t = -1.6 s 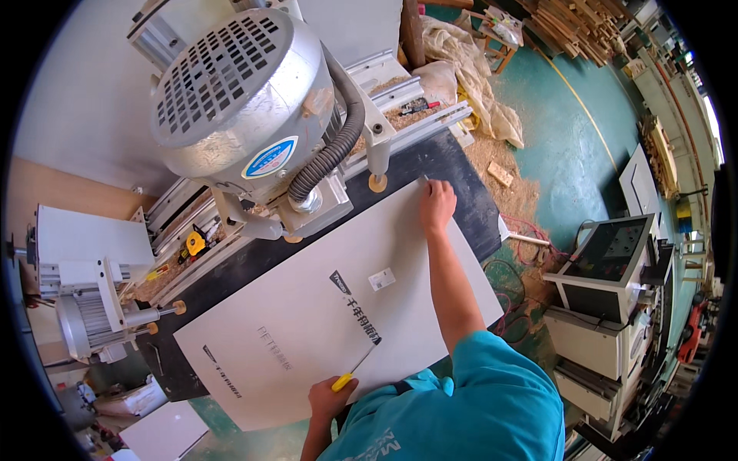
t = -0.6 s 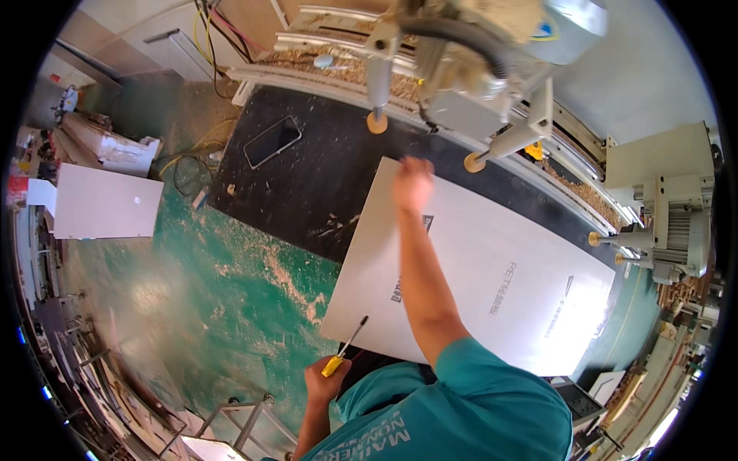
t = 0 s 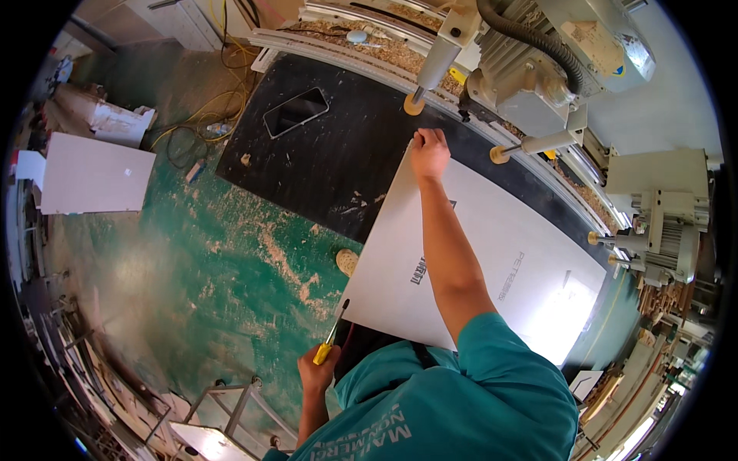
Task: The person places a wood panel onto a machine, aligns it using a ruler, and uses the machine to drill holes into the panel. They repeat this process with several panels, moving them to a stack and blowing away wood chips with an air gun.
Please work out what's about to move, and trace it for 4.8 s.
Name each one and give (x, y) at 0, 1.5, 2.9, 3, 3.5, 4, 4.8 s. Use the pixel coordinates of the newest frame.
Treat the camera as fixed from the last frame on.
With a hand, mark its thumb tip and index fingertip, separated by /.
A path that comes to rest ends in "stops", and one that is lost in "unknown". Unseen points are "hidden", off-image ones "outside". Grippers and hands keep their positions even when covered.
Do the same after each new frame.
yellow air gun with pink hose: (322, 354) (411, 437) (525, 417) (526, 418) (525, 419) (500, 431) (532, 400)
small flat metal blade: (414, 139) hidden hidden hidden (552, 336) (569, 339) hidden
left hand: (335, 347)/(329, 354) (416, 429)/(416, 430) (533, 409)/(525, 412) (533, 411)/(526, 414) (531, 412)/(525, 418) (510, 426)/(503, 426) (540, 394)/(531, 398)
right hand: (414, 136)/(414, 138) (482, 340)/(477, 343) (597, 256)/(595, 253) (603, 248)/(602, 245) (556, 339)/(555, 338) (564, 347)/(564, 343) (601, 251)/(600, 248)

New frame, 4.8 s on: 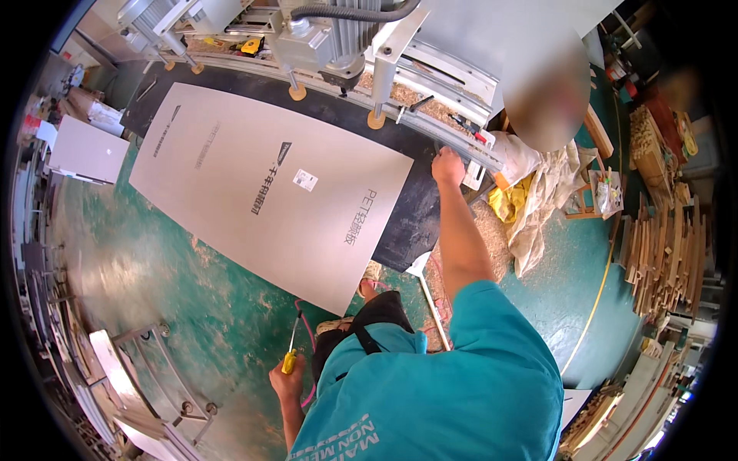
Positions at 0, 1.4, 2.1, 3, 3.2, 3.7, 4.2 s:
yellow air gun with pink hose: (288, 362) (267, 402) (291, 404) (157, 303) (168, 245) (243, 203) (215, 272)
small flat metal blade: hidden (329, 242) (376, 274) outside outside (311, 25) (264, 85)
left hand: (301, 357)/(295, 361) (276, 398)/(271, 400) (298, 409)/(291, 404) (160, 295)/(166, 295) (171, 244)/(174, 235) (195, 194)/(192, 180) (159, 146)/(155, 141)
right hand: (433, 154)/(434, 152) (328, 274)/(323, 268) (371, 302)/(371, 297) outside (247, 59)/(250, 31) (234, 216)/(243, 210) (207, 282)/(220, 274)

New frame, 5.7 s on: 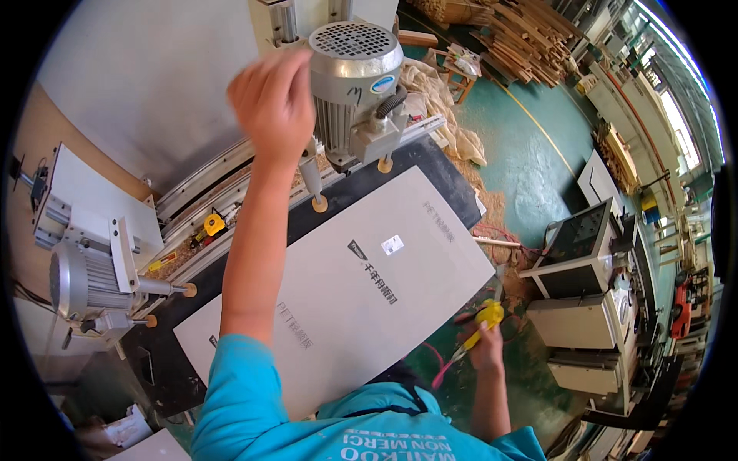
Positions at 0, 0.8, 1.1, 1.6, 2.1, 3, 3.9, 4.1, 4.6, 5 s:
large white laminated wood panel: (340, 294) (340, 294) (340, 294) (340, 294) (340, 294) (312, 232) (328, 291) (333, 305) (328, 300) (306, 293)
yellow air gun with pink hose: (490, 315) (566, 297) (486, 337) (576, 280) (524, 315) (543, 255) (438, 320) (446, 326) (434, 315) (430, 310)
left hand: (303, 69)/(306, 59) (325, 383)/(311, 374) (281, 415)/(269, 419) (361, 363)/(365, 345) (350, 371)/(356, 351) (322, 268)/(276, 289) (311, 253)/(284, 272) (306, 253)/(289, 268) (266, 326)/(252, 313) (254, 398)/(262, 391)
right hand: (485, 321)/(483, 307) (556, 304)/(559, 299) (487, 346)/(496, 336) (567, 281)/(567, 281) (519, 321)/(515, 320) (528, 262)/(527, 264) (444, 307)/(433, 304) (445, 312)/(437, 310) (433, 300)/(432, 299) (427, 298)/(421, 300)

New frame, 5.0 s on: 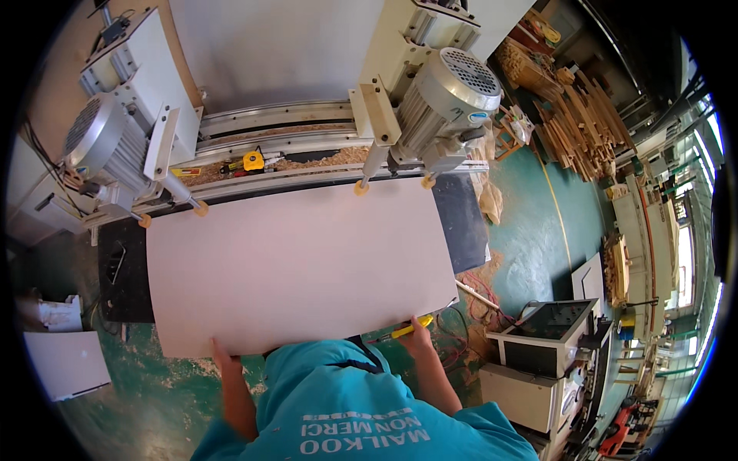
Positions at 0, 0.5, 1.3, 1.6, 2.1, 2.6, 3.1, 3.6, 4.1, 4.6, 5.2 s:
large white laminated wood panel: (302, 265) (299, 253) (292, 251) (287, 249) (297, 254) stops
yellow air gun with pink hose: (409, 328) (420, 316) (435, 313) (474, 313) (299, 318) (213, 357) (310, 334) (301, 326) (324, 304) (287, 313) (176, 335)
small flat metal blade: hidden hidden hidden hidden hidden hidden (475, 70) (395, 237) (451, 308) (368, 323) (245, 330)
left hand: (208, 338)/(218, 335) (204, 315)/(209, 311) (221, 310)/(228, 304) (232, 309)/(218, 326) (287, 351)/(274, 333) (227, 363)/(233, 361) (328, 339)/(317, 328) (315, 331)/(304, 326) (338, 311)/(328, 307) (302, 319)/(292, 317) (188, 339)/(184, 336)
right hand: (412, 316)/(405, 317) (422, 305)/(420, 302) (430, 310)/(434, 310) (465, 316)/(464, 319) (295, 331)/(303, 328) (238, 182)/(233, 159) (460, 90)/(475, 72) (395, 243)/(395, 239) (451, 310)/(451, 309) (459, 302)/(457, 302) (250, 345)/(250, 340)

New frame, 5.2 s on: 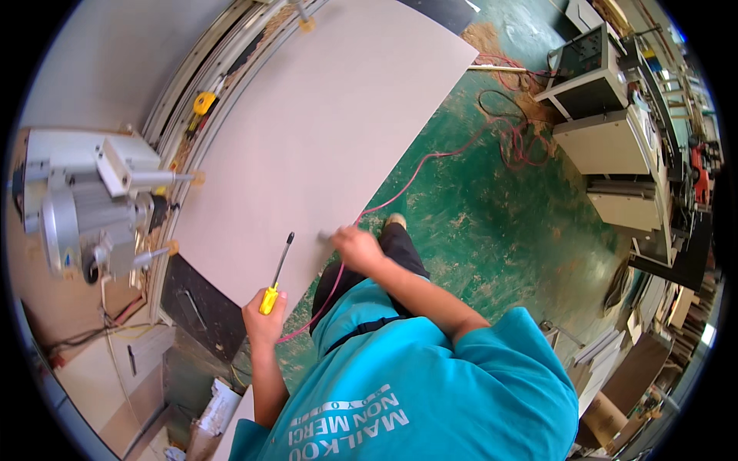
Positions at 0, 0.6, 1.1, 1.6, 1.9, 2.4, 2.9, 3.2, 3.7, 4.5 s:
yellow air gun with pink hose: (269, 301) (279, 393) (275, 414) (269, 407) (295, 405) (337, 382) (330, 354) (297, 308) (241, 126) (463, 95)
small flat metal blade: (326, 236) (304, 267) (257, 187) hidden hidden hidden (346, 95) (344, 3) outside outside
left hand: (281, 293)/(277, 295) (282, 385)/(283, 386) (273, 408)/(276, 408) (266, 400)/(269, 401) (294, 400)/(297, 401) (347, 381)/(346, 384) (349, 355)/(339, 345) (321, 304)/(314, 298) (262, 109)/(271, 120) (223, 108)/(210, 98)
right hand: (343, 246)/(338, 242) (302, 291)/(300, 286) (230, 232)/(228, 228) (281, 315)/(282, 312) (301, 313)/(301, 310) (324, 265)/(322, 262) (331, 119)/(336, 118) (318, 9)/(321, 9) unknown

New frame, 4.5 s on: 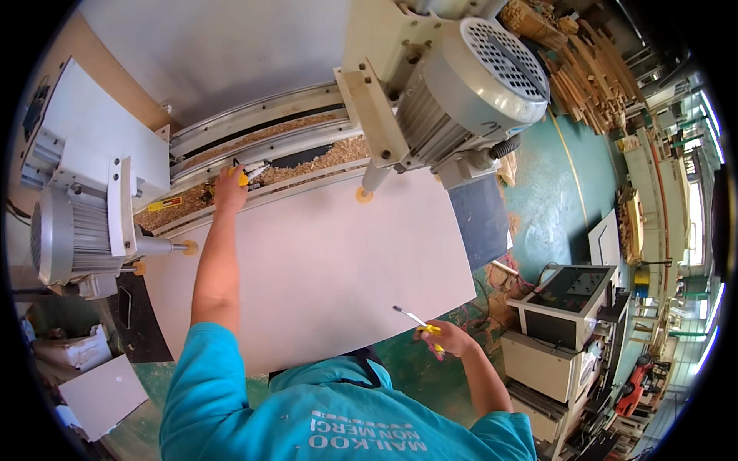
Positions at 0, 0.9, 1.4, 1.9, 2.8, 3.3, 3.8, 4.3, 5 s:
yellow air gun with pink hose: (431, 333) (259, 335) (259, 335) (259, 335) (259, 335) (259, 335) (300, 350) (339, 404) (423, 398)
yellow tape measure: (240, 176) (212, 313) (221, 313) (295, 209) (294, 201) (274, 169) (297, 157) stops
left hand: (245, 186)/(240, 167) (209, 307)/(210, 303) (214, 317)/(213, 309) (150, 296)/(149, 292) (174, 316)/(175, 314) (175, 316)/(175, 312) (180, 313)/(179, 310) (215, 317)/(213, 315) (289, 361)/(285, 349)
right hand: (422, 335)/(419, 330) (211, 317)/(192, 303) (218, 325)/(208, 308) (275, 214)/(281, 211) (270, 209)/(273, 207) (257, 177)/(261, 160) (317, 360)/(321, 341) (332, 397)/(335, 380) (415, 386)/(415, 380)

